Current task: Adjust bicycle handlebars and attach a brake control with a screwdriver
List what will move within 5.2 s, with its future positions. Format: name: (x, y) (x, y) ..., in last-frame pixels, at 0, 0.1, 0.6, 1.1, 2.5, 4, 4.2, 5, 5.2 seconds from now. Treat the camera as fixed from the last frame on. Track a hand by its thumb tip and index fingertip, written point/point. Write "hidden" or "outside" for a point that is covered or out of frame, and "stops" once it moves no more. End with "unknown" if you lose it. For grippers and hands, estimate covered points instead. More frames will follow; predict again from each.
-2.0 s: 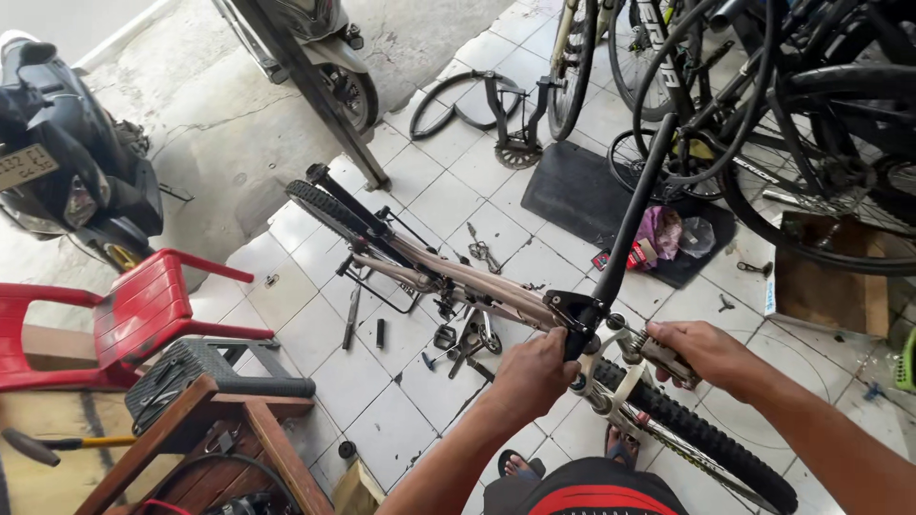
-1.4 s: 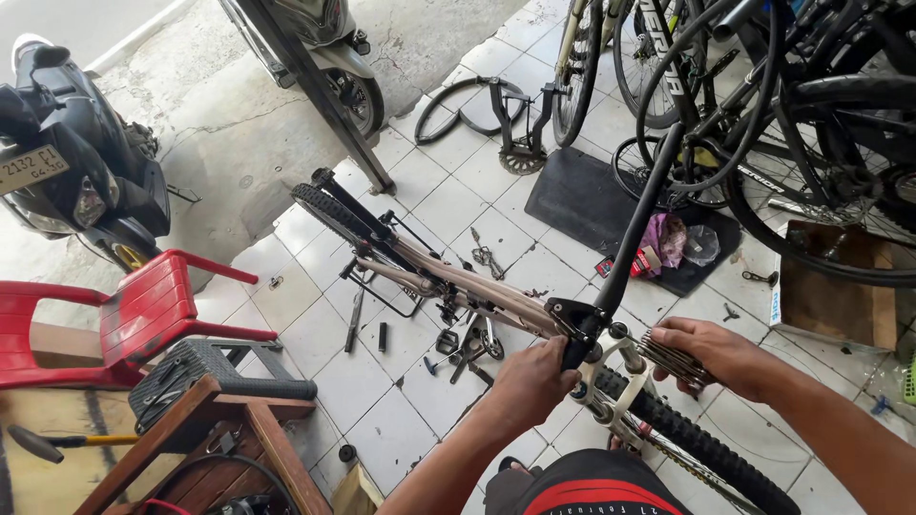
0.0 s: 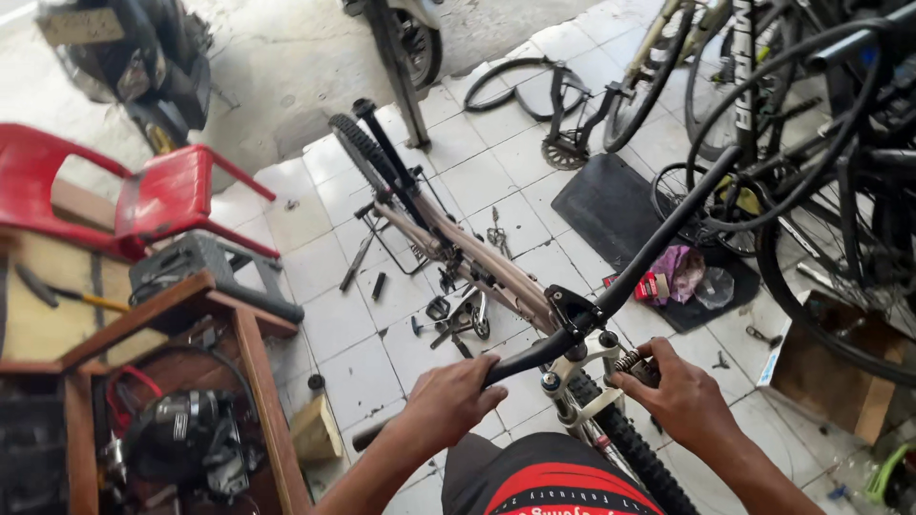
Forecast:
folding multi-tool screwdriver: (634, 366) (636, 362) (628, 362) (624, 365) (652, 385) (639, 377) (639, 373) (649, 393) (646, 386)
left hand: (503, 391)/(498, 370) (512, 384)/(499, 373) (571, 353)/(545, 346) (564, 350)/(540, 346) (565, 351)/(543, 348) (566, 355)/(549, 343) (568, 358)/(546, 342) (568, 352)/(545, 354) (567, 353)/(546, 352)
right hand: (614, 380)/(640, 367) (614, 379)/(639, 367) (612, 376)/(623, 356) (612, 379)/(605, 331) (625, 356)/(610, 350) (614, 361)/(606, 338) (616, 356)/(605, 329) (620, 364)/(605, 360) (621, 371)/(603, 362)

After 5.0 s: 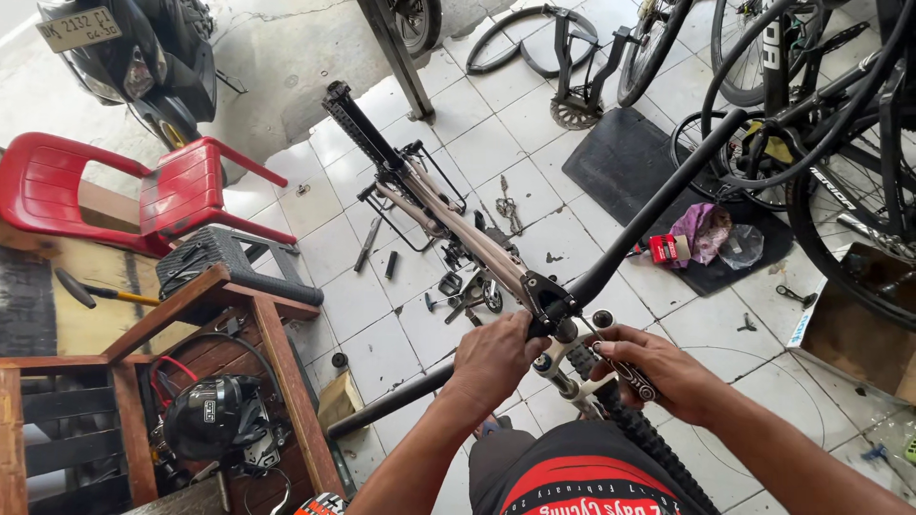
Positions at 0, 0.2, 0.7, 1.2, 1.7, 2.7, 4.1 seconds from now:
folding multi-tool screwdriver: (631, 378) (627, 371) (628, 371) (619, 377) (620, 371) (619, 343) (614, 367)
left hand: (547, 339)/(526, 340) (547, 339)/(527, 338) (548, 340)/(528, 338) (546, 340)/(527, 339) (573, 318)/(557, 281) (586, 315)/(567, 277) (606, 339)/(611, 340)
right hand: (601, 348)/(588, 344) (600, 356)/(585, 347) (613, 335)/(604, 343) (601, 341)/(594, 351) (604, 338)/(592, 332) (608, 342)/(607, 347) (615, 329)/(619, 339)

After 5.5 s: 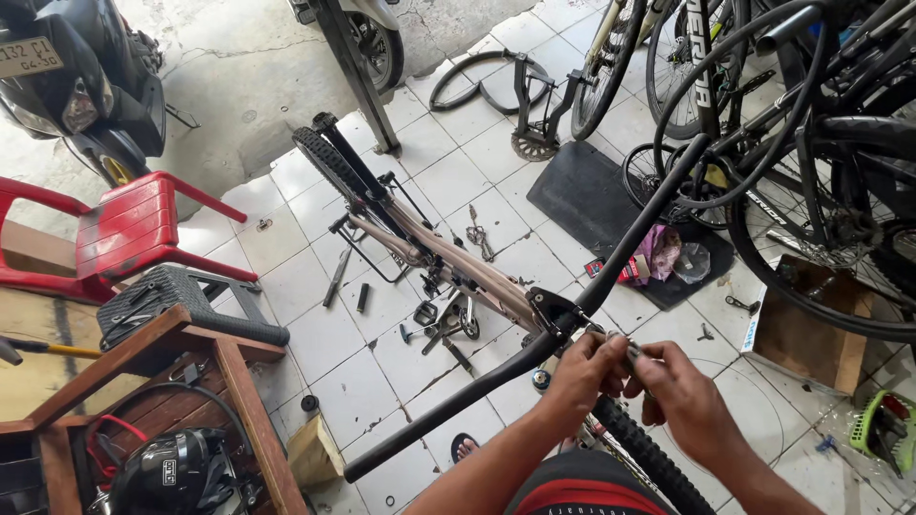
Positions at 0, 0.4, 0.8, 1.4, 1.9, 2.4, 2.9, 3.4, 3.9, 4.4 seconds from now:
pale pink bicycle with black handlebar: (515, 298) (513, 298) (508, 295) (495, 288) stops
folding multi-tool screwdriver: (630, 358) (632, 360) (610, 345) (607, 376) (599, 350) (591, 345) (603, 342) (594, 329) (598, 349) (591, 337)
left hand: (622, 340)/(620, 352) (619, 336)/(614, 359) (560, 348)/(547, 319) (572, 321)/(578, 310) (572, 324)/(570, 306) (572, 325)/(573, 305) stops
right hand: (641, 361)/(636, 362) (627, 375)/(636, 340) (624, 353)/(610, 350) (588, 352)/(583, 330) (591, 364)/(585, 316) (581, 364)/(585, 326) (595, 345)/(591, 328) (595, 322)/(590, 324) (602, 349)/(598, 347) (594, 346)/(600, 332)

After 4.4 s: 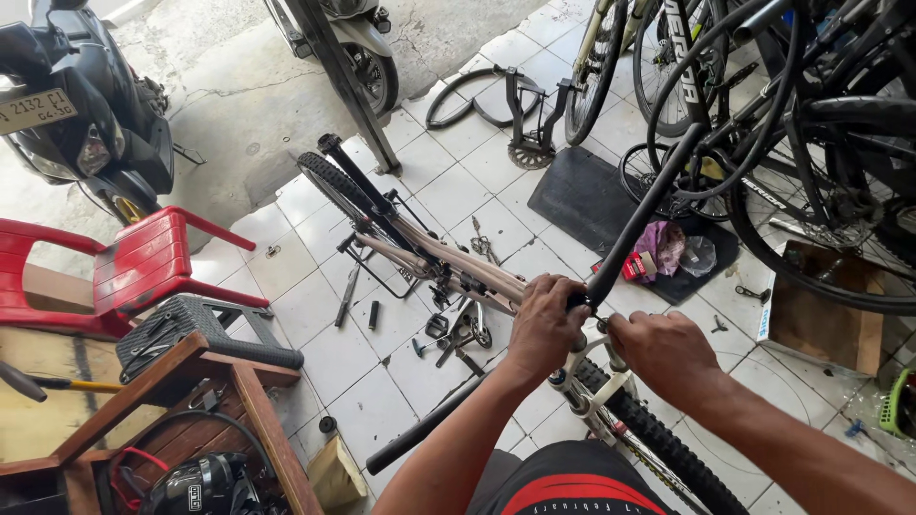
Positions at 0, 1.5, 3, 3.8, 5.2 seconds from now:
folding multi-tool screwdriver: (607, 328) (592, 334) (613, 338) (628, 367) (626, 360)
left hand: (590, 309)/(586, 290) (568, 322)/(552, 327) (574, 294)/(577, 333) (573, 294)/(573, 330) (572, 311)/(557, 324)
right hand: (611, 335)/(616, 322) (601, 345)/(589, 326) (605, 338)/(613, 338) (605, 336)/(596, 335) (594, 346)/(589, 334)

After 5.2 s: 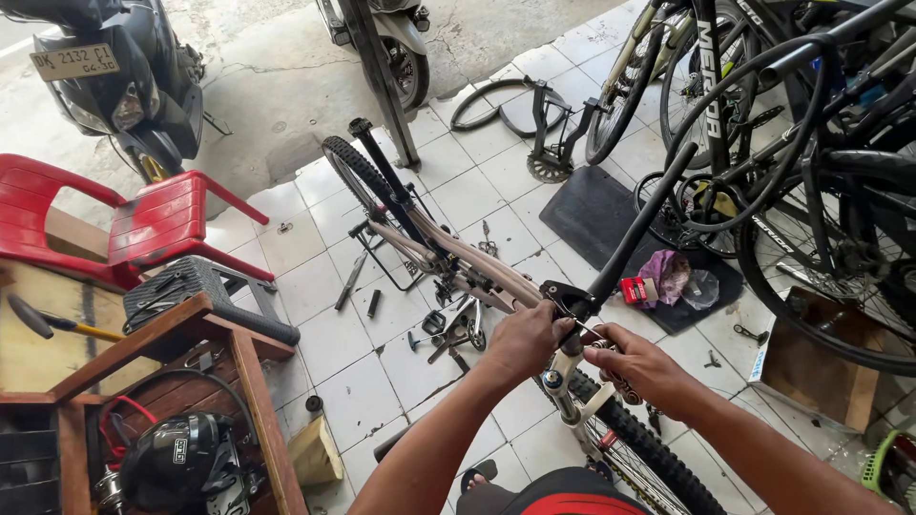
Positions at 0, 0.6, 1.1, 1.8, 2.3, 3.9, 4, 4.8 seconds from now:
pale pink bicycle with black handlebar: (521, 289) (520, 291) (519, 292) (518, 293) (519, 295) (500, 302) stops
folding multi-tool screwdriver: (615, 372) (595, 336) (586, 331) (581, 328) (603, 347) outside outside outside
left hand: (571, 318)/(554, 329) (570, 320)/(552, 325) (570, 322)/(553, 323) (569, 322)/(553, 324) (557, 342)/(544, 341) (349, 432)/(366, 437) (375, 397)/(376, 377) (498, 387)/(473, 354)
right hand: (587, 354)/(584, 343) (595, 336)/(603, 359) (583, 339)/(602, 343) (585, 338)/(601, 341) (595, 346)/(601, 368) outside outside unknown

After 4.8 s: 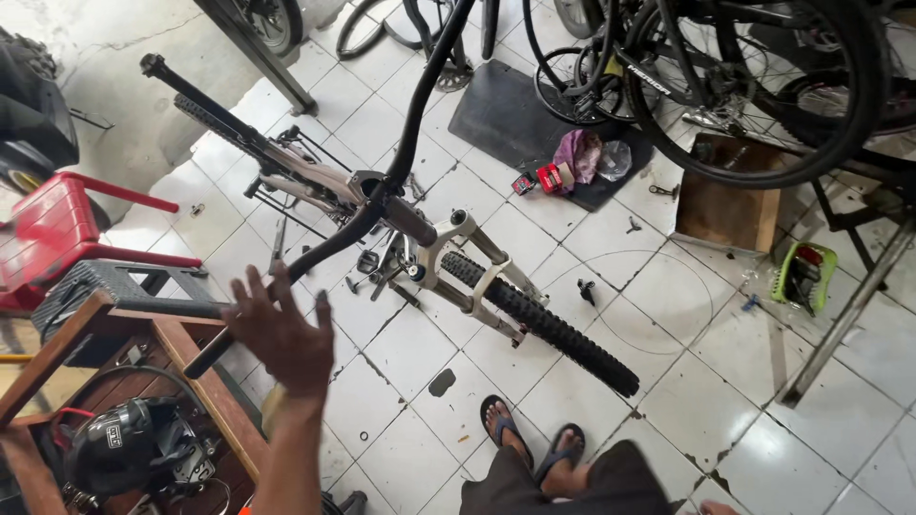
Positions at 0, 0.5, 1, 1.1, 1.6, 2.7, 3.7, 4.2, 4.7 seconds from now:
pale pink bicycle with black handlebar: (372, 207) (372, 207) (372, 207) (372, 207) (372, 207) (372, 207) (372, 207) (314, 206) (325, 197)
folding multi-tool screwdriver: (631, 381) (683, 373) (618, 333) hidden hidden hidden hidden hidden hidden
black brake control lever with cable: (587, 292) (587, 292) (587, 292) (587, 292) (585, 299) (556, 352) (250, 370) (239, 367) (247, 356)
left hand: (327, 290)/(286, 265) (569, 344)/(562, 323) (593, 323)/(588, 318) (593, 320)/(590, 319) (577, 321)/(587, 327) (540, 344)/(537, 336) (265, 353)/(272, 352) (252, 348)/(263, 346) (260, 345)/(277, 344)

